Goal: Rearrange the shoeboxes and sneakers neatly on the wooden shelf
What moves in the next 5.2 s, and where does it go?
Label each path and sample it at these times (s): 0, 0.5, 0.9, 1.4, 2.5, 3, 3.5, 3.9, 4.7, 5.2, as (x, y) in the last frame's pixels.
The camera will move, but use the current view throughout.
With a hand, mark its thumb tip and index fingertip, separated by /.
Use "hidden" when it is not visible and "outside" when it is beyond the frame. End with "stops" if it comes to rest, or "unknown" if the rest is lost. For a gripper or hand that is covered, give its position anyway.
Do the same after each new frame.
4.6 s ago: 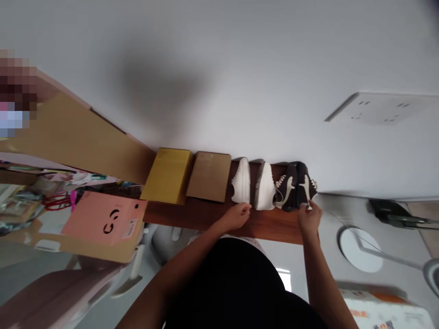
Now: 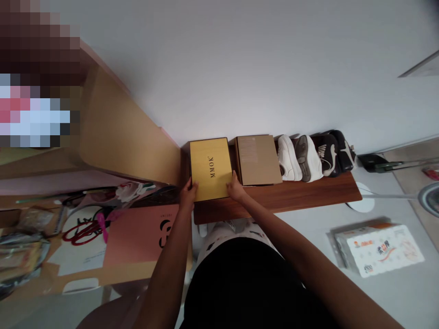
brown cardboard shoebox: (258, 160) (258, 160) (257, 159) (256, 157) (261, 158) (268, 160) (261, 162) (255, 161) (249, 160) (250, 161)
left hand: (198, 182)/(193, 177) (209, 177)/(199, 170) (249, 170)/(235, 164) (249, 169)/(244, 166) (267, 174)/(250, 165) (249, 171)/(246, 172) (245, 173)/(241, 173) (241, 172)/(237, 171) (238, 172)/(234, 170) (291, 176)/(285, 167)
right hand: (225, 184)/(234, 171) (247, 177)/(252, 166) (272, 167)/(275, 159) (270, 167)/(272, 164) (274, 174)/(267, 166) (297, 169)/(291, 159) (292, 170)/(283, 165) (276, 170)/(269, 166) unknown

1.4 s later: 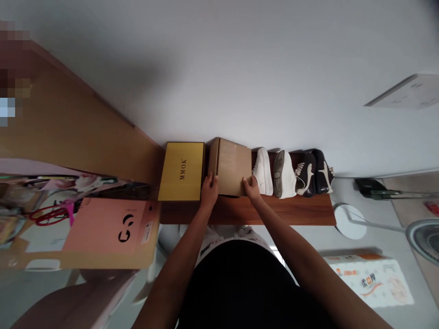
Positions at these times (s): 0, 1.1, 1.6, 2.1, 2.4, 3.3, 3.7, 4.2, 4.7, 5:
brown cardboard shoebox: (230, 167) (231, 169) (241, 172) (235, 172) (229, 171) (226, 169) stops
left hand: (217, 178)/(215, 174) (232, 186)/(219, 174) (222, 180)/(222, 180) (215, 182)/(215, 180) (211, 179)/(210, 178) (210, 179)/(208, 176) (260, 191)/(257, 181) (262, 195)/(257, 189) (264, 194)/(261, 189) (268, 193)/(266, 190)
right hand: (244, 179)/(250, 176) (237, 186)/(237, 177) (260, 185)/(261, 174) (257, 185)/(254, 178) (244, 183)/(242, 178) unknown

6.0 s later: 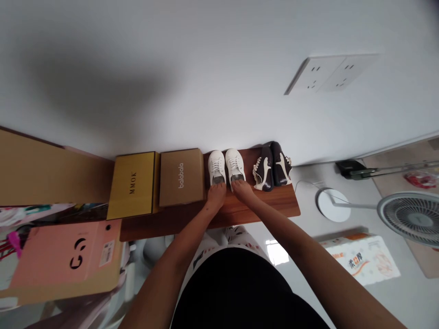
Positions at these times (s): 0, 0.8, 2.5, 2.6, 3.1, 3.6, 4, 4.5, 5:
yellow shoebox: (133, 185) (133, 185) (133, 185) (133, 185) (133, 185) (139, 185) stops
left hand: (222, 190)/(224, 189) (264, 191)/(260, 188) (270, 184)/(268, 180) (266, 184)/(264, 177) (151, 218)/(153, 219) unknown
right hand: (234, 190)/(233, 189) (278, 183)/(282, 181) (278, 182)/(277, 179) (277, 181)/(277, 177) (202, 204)/(204, 205) (174, 208)/(189, 202) (181, 212)/(178, 209) (179, 212)/(177, 207) (233, 192)/(233, 188)

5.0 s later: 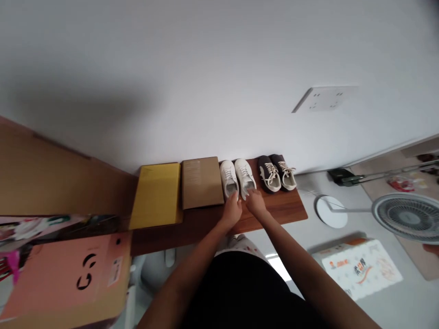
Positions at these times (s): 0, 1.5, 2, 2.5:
left hand: (237, 203)/(237, 195) (277, 190)/(277, 190) (277, 184)/(273, 184) (242, 209)/(243, 208)
right hand: (246, 198)/(245, 194) (285, 185)/(282, 184) (294, 180)/(290, 183) (277, 197)/(275, 195)

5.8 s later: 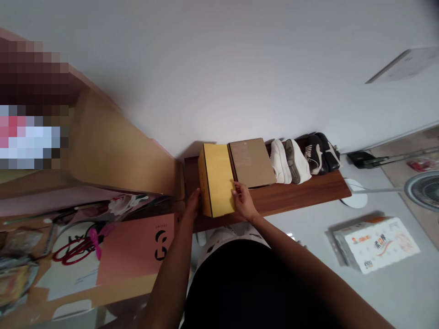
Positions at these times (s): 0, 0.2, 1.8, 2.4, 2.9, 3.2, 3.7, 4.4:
yellow shoebox: (216, 179) (217, 179) (206, 177) stops
brown cardboard shoebox: (252, 164) (252, 164) (252, 164) (250, 162) (250, 162) (252, 162) (243, 163) (249, 163)
right hand: (233, 192)/(233, 183) (237, 192)/(234, 186) (227, 186)/(226, 182) (269, 166)/(270, 162) (265, 168)/(266, 166) (269, 167)/(270, 163) unknown

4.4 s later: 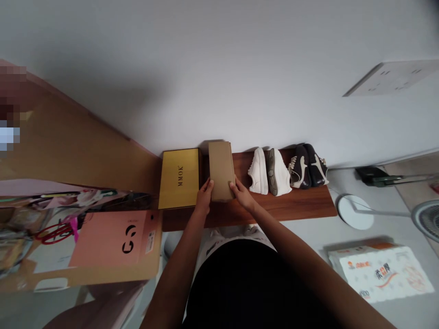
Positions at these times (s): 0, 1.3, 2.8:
left hand: (212, 181)/(212, 178) (211, 182)/(207, 179) (262, 192)/(254, 180)
right hand: (231, 183)/(233, 174) (242, 179)/(240, 179) (286, 188)/(288, 186)

